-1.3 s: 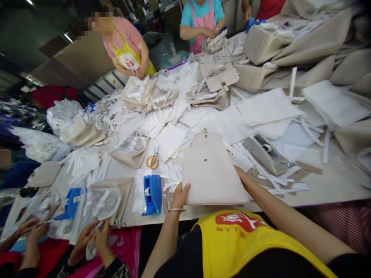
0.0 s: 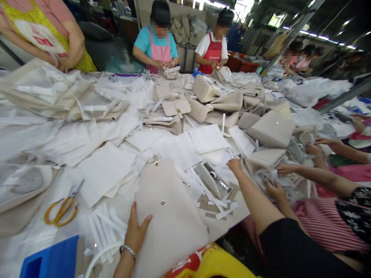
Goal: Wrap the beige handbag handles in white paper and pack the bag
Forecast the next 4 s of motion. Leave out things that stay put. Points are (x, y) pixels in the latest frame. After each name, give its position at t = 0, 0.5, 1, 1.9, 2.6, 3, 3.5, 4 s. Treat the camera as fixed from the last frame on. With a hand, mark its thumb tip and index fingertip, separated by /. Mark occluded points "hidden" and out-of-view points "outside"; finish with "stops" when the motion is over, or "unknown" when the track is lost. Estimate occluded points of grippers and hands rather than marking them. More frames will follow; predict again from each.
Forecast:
thin translucent white paper sheet: (227, 166) (227, 166) (228, 164) (224, 176) (152, 226) (161, 212) stops
left hand: (148, 214)/(133, 203) (152, 210)/(137, 202) (154, 209)/(138, 201) (144, 226)/(133, 213) (139, 211)/(136, 210) (143, 209)/(137, 206) (157, 204)/(155, 189) (161, 201)/(159, 188)
right hand: (227, 163)/(228, 162) (228, 165)/(232, 161) (231, 164)/(228, 164) (227, 173)/(226, 169) (168, 224)/(169, 208) (177, 197)/(182, 183) (178, 197)/(183, 182) (159, 189)/(161, 188)

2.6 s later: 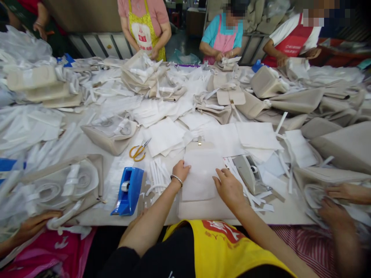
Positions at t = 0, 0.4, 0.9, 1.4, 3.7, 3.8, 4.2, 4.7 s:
narrow white paper strip: hidden hidden hidden hidden (153, 178) (159, 163) (192, 156) (199, 159)
left hand: (190, 166)/(186, 165) (191, 166)/(186, 164) (203, 166)/(203, 155) (204, 167)/(203, 158) (170, 182)/(167, 175) unknown
right hand: (214, 178)/(215, 170) (219, 169)/(225, 159) (219, 169)/(226, 159) (204, 158)/(204, 159) (157, 168)/(160, 168) (162, 155)/(164, 156) (204, 156)/(202, 156) (207, 158)/(203, 159)

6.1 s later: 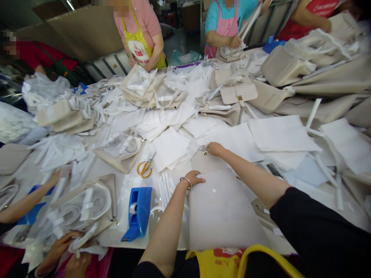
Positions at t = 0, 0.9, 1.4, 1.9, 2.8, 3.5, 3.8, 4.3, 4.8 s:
beige handbag with gold clasp: (219, 207) (218, 217) (218, 218) (217, 220) (216, 223) (222, 221) (222, 221) (225, 224) outside
thin translucent white paper sheet: (217, 196) (217, 196) (217, 196) (217, 196) (217, 196) (218, 206) (218, 206) (228, 207) (241, 205)
left hand: (205, 181)/(203, 178) (205, 185)/(203, 175) (202, 198)/(184, 184) (202, 206)/(189, 188) (198, 210)/(199, 203) (206, 209)/(207, 199) (210, 210)/(210, 197) (215, 210)/(213, 197) (205, 211)/(211, 202)
right hand: (209, 152)/(208, 149) (220, 185)/(214, 183) (220, 187)/(214, 185) (221, 193)/(215, 191) (219, 204)/(214, 201) (223, 206)/(222, 198) (224, 205)/(223, 200) (234, 206)/(229, 200) (245, 207)/(233, 196)

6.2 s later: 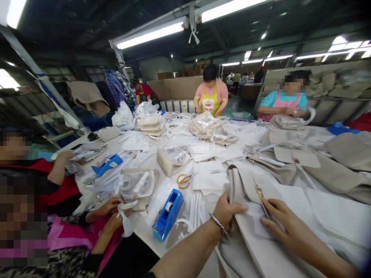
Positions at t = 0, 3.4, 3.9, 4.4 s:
beige handbag with gold clasp: (258, 232) (173, 144) stops
beige handbag with long strap: (293, 153) (293, 144) (296, 123) (320, 162)
right hand: (263, 218)/(259, 202) (299, 151)/(301, 152) (316, 99)/(319, 99) outside

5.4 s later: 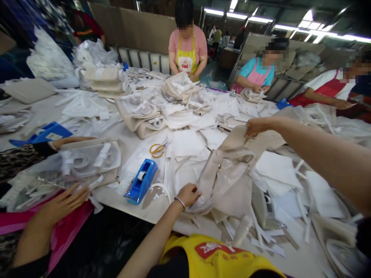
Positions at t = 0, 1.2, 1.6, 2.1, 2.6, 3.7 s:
beige handbag with long strap: (227, 178) (220, 180) (221, 178) (232, 178) (247, 179) (219, 188)
left hand: (200, 194)/(198, 193) (198, 184)/(193, 181) (198, 212)/(194, 214) (229, 213)/(232, 194) (229, 172)/(222, 174) (194, 146)/(193, 142)
right hand: (246, 123)/(249, 125) (252, 191)/(248, 189) (211, 202)/(208, 206) (227, 183)/(224, 184) (253, 159)/(248, 160) (242, 173)/(238, 173)

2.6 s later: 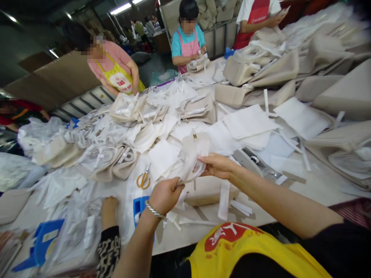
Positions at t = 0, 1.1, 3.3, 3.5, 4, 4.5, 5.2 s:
large white foam wrapping sheet: (220, 137) (220, 137) (211, 154) (210, 155) (206, 168) (205, 170) (207, 172)
left hand: (185, 185)/(182, 189) (165, 160)/(164, 157) (184, 170)/(185, 164) (180, 199)/(182, 186) (185, 191)/(185, 183) (189, 179)/(186, 172) (191, 181)/(187, 174)
right hand: (198, 157)/(196, 159) (213, 160)/(212, 161) (219, 161)/(217, 157) (216, 159)/(217, 157) (214, 169)/(217, 170) (230, 172)/(223, 161) (232, 177)/(228, 173)

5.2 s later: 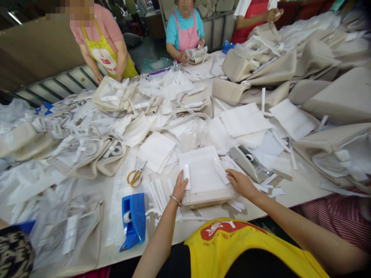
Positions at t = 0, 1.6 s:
left hand: (186, 179)/(182, 172) (193, 187)/(186, 178)
right hand: (229, 176)/(226, 172) (187, 135)/(189, 135)

